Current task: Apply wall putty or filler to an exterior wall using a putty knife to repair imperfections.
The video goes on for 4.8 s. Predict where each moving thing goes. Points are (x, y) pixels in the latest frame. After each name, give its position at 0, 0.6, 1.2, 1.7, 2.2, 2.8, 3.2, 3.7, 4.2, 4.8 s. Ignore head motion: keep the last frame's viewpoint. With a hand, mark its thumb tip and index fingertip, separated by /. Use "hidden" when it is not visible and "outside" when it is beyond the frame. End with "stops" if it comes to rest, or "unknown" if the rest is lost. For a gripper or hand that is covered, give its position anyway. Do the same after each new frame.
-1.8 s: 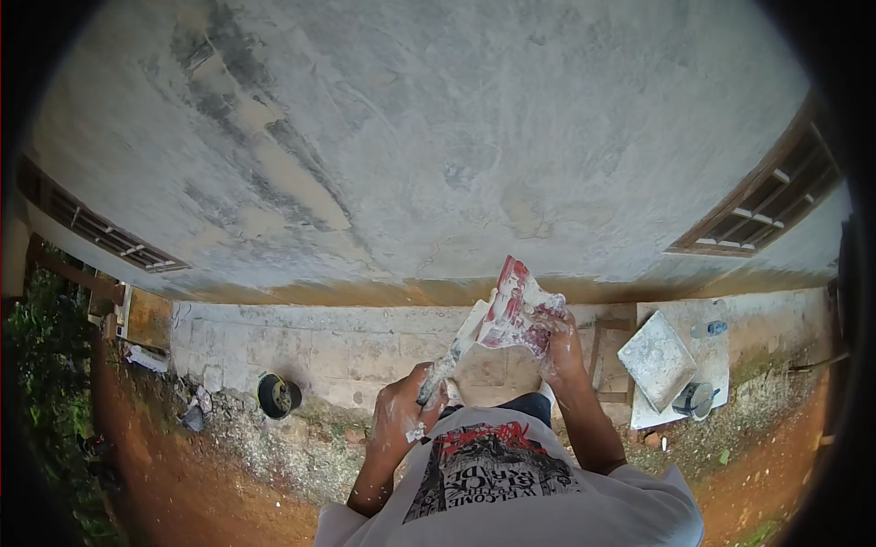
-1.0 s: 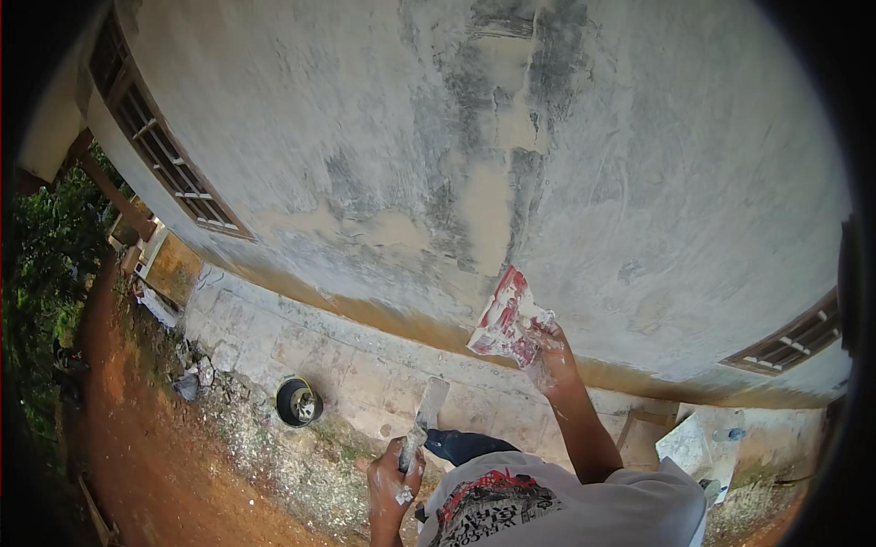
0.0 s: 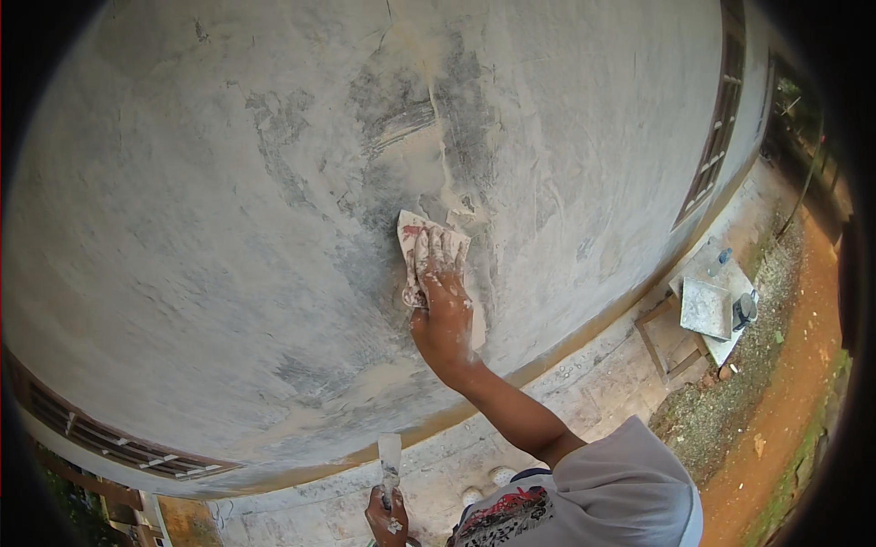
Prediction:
wide red plastic scraper: (430, 249) (445, 225) (429, 221) (431, 217) (417, 363) (490, 464) (551, 459) (704, 434) (732, 383) (746, 382)
narrow metal putty knife: (390, 469) (357, 482) (346, 493) (335, 493) (348, 488) (378, 491) (459, 471) (627, 395) (689, 361) (705, 331)
left hand: (396, 493)/(399, 499) (356, 502)/(358, 501) (347, 512)/(348, 512) (336, 511)/(338, 511) (348, 509)/(347, 513) (369, 515)/(371, 512) (447, 493)/(451, 491) (621, 415)/(619, 409) (689, 372)/(681, 374) (706, 334)/(698, 335)
right hand: (436, 308)/(429, 272) (437, 272)/(443, 243) (407, 259)/(416, 234) (410, 262)/(428, 228) (425, 385)/(418, 372) (503, 460)/(493, 455) (569, 458)/(561, 451) (711, 431)/(705, 426) (742, 383)/(736, 379) (753, 381)/(749, 380)

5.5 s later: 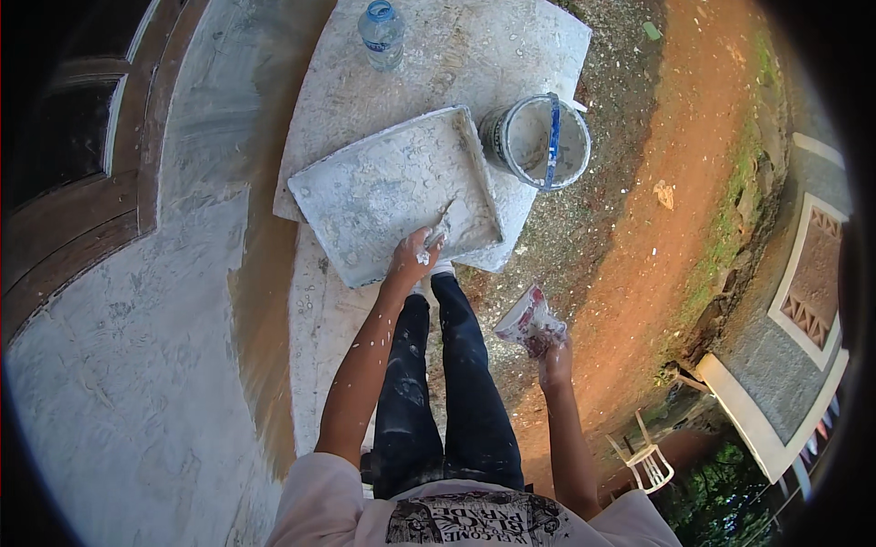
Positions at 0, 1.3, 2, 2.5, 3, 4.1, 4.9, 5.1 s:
wide red plastic scraper: (531, 321) (520, 303) (253, 500) outside outside outside outside outside
narrow metal putty knife: (438, 230) (462, 240) (227, 459) outside outside outside outside outside
left hand: (438, 243)/(426, 231) (447, 266)/(447, 257) (278, 500)/(249, 479) outside outside outside outside outside
right hand: (547, 331)/(542, 319) (549, 309)/(535, 299) (298, 529)/(278, 499) outside outside outside outside outside

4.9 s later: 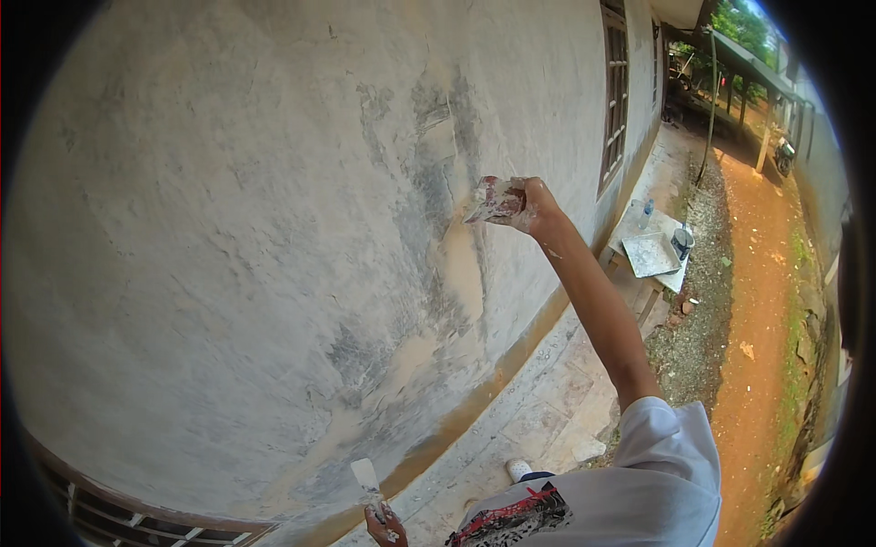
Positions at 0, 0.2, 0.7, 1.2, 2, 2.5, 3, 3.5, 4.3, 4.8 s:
wide red plastic scraper: (493, 201) (483, 182) (507, 124) (443, 138) (443, 117) (454, 114) (463, 136) (462, 107) (456, 60) (485, 77)
narrow metal putty knife: (371, 490) (385, 473) (380, 465) (374, 471) (385, 451) (373, 466) (376, 466) (374, 462) (394, 448) (390, 461)
left hand: (384, 507)/(383, 507) (393, 492)/(393, 496) (383, 484)/(380, 477) (383, 489)/(382, 493) (392, 469)/(392, 472) (383, 483)/(384, 484) (385, 482)/(386, 484) (382, 479)/(382, 481) (400, 465)/(400, 470) (389, 483)/(387, 473)
right hand: (515, 183)/(498, 180) (507, 170)/(489, 167) (531, 124)/(519, 110) (468, 110)/(471, 111) (487, 126)/(487, 132) (463, 114)/(459, 122) (483, 117)/(477, 123) (472, 92)/(461, 97) (485, 50)/(466, 55) (486, 84)/(483, 82)

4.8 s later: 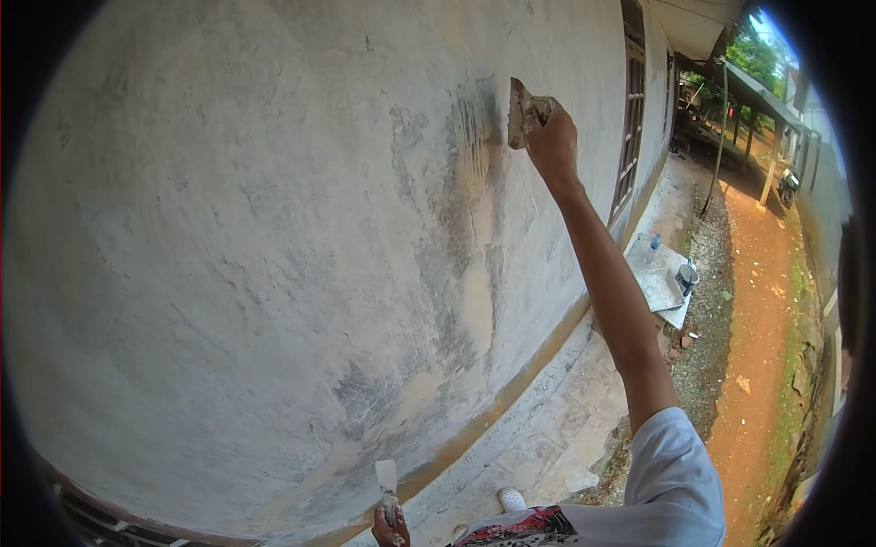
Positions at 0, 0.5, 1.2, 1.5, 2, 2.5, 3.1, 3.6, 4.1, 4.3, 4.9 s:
wide red plastic scraper: (523, 114) (472, 127) (509, 207) (476, 103) (535, 66) (478, 176) (505, 155) (514, 68) (481, 101) (458, 166) (483, 101)
narrow metal putty knife: (389, 491) (376, 499) (408, 485) (384, 492) (384, 497) (383, 494) (378, 494) (388, 490) (379, 497) (386, 487) (377, 507)
left hand: (387, 513)/(384, 502) (378, 522)/(376, 512) (415, 506)/(414, 509) (392, 514)/(391, 515) (381, 520)/(382, 509) (379, 518)/(377, 507) (384, 518)/(378, 507) (389, 511)/(387, 511) (384, 517)/(377, 506) (381, 514)/(376, 501) (374, 528)/(373, 518)
right hand: (524, 121)/(521, 118) (467, 158)/(467, 142) (528, 203)/(520, 204) (501, 121)/(490, 104) (541, 76)/(536, 70) (495, 212)/(483, 193) (522, 134)/(515, 133) (530, 65)/(520, 60) (474, 146)/(471, 121) (471, 196)/(464, 174) (483, 125)/(484, 119)

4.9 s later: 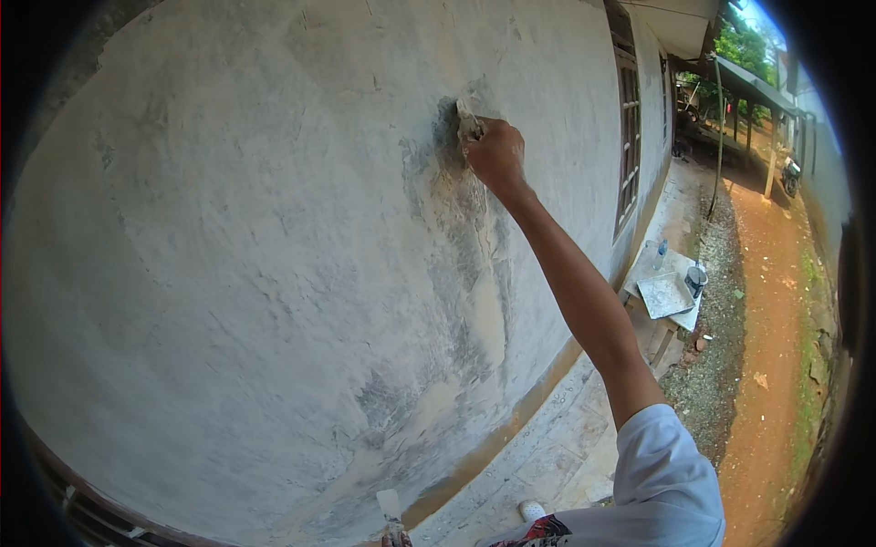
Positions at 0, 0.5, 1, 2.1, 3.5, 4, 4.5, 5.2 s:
wide red plastic scraper: (468, 124) (447, 287) (526, 154) (496, 172) (495, 145) (492, 157) (463, 178) (500, 360)
narrow metal putty knife: (393, 518) (406, 500) (384, 519) (375, 518) (379, 518) (389, 503) (375, 510) (464, 453)
left hand: (390, 539)/(389, 530) (406, 524)/(400, 513) (385, 546)/(382, 530) outside/(381, 534) (390, 540)/(378, 532) (381, 524)/(383, 516) (375, 541)/(380, 535) (464, 483)/(465, 480)
right hand: (470, 146)/(471, 141) (460, 288)/(450, 279) (519, 167)/(518, 161) (492, 202)/(490, 184) (497, 170)/(494, 159) (510, 159)/(498, 148) (475, 217)/(464, 196) (523, 351)/(513, 346)

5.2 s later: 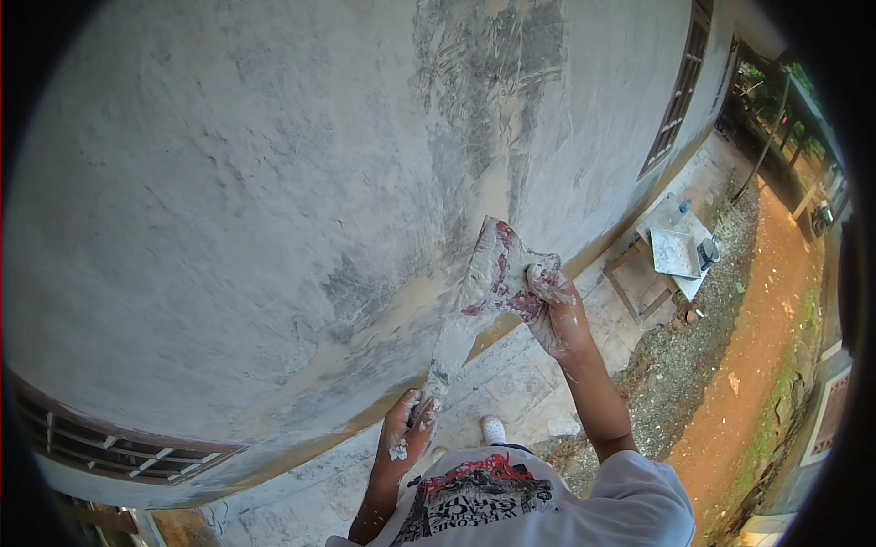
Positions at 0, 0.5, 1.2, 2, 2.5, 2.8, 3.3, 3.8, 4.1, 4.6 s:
wide red plastic scraper: (504, 273) (478, 321) (485, 345) (472, 356) (476, 324) (548, 191) outside (557, 36) outside (530, 38)
narrow metal putty knife: (439, 372) (425, 389) (403, 379) (425, 399) (429, 409) (411, 404) (372, 407) (383, 389) (372, 404) (389, 391)
left hand: (433, 408)/(434, 403) (421, 423)/(422, 415) (402, 412)/(398, 400) (426, 417)/(419, 403) (428, 426)/(423, 416) (415, 428)/(410, 423) (381, 432)/(376, 424) (372, 414)/(381, 412) (364, 423)/(376, 423) (396, 419)/(392, 421)
right hand: (533, 271)/(522, 261) (506, 327)/(494, 308) (508, 338)/(495, 328) (506, 355)/(498, 343) (511, 328)/(503, 307) (578, 196)/(562, 178) (529, 31)/(527, 1) (565, 54)/(566, 36) (566, 7)/outside (547, 48)/(532, 33)

